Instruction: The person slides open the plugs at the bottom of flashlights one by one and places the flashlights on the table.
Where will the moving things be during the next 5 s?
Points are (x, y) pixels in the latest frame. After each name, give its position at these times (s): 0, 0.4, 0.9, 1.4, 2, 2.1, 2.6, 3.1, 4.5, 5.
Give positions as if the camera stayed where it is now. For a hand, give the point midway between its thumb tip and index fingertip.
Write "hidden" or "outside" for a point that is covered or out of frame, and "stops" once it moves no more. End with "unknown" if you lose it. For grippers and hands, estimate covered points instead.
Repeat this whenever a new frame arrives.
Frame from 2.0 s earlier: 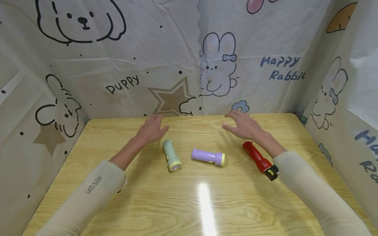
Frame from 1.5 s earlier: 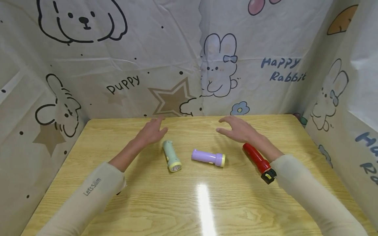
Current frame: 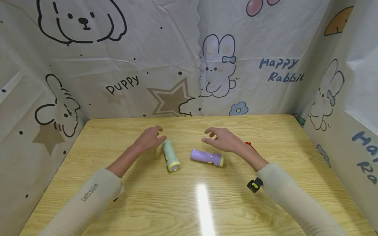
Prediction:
left hand: (161, 132) (160, 134) (160, 135) (159, 137) (160, 137) (159, 138) (159, 140) (160, 141) (162, 142) (163, 142)
right hand: (199, 136) (196, 137) (189, 139) (185, 142) (181, 140) (179, 141) (174, 144) (171, 147) (168, 151) (167, 152)

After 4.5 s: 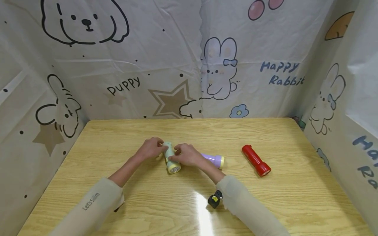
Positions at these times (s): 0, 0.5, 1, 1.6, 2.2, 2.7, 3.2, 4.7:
mint green flashlight with yellow rim: (171, 157) (171, 157) (170, 157) (171, 157) (171, 154) (171, 150) (171, 147) (173, 146)
left hand: (162, 144) (163, 143) (163, 144) (164, 143) (163, 138) (163, 134) (164, 132) (165, 129)
right hand: (168, 153) (167, 153) (167, 154) (167, 155) (166, 151) (167, 146) (167, 144) (169, 142)

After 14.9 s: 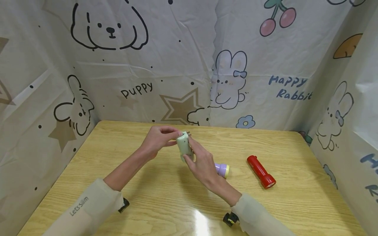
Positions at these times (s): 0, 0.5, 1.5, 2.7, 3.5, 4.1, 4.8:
mint green flashlight with yellow rim: (184, 147) (184, 148) (182, 151) (181, 155) (181, 159) (181, 162) (180, 165)
left hand: (177, 133) (178, 134) (177, 135) (177, 140) (177, 142) (175, 145) (175, 147)
right hand: (182, 145) (181, 146) (179, 146) (177, 150) (178, 152) (176, 155) (176, 158)

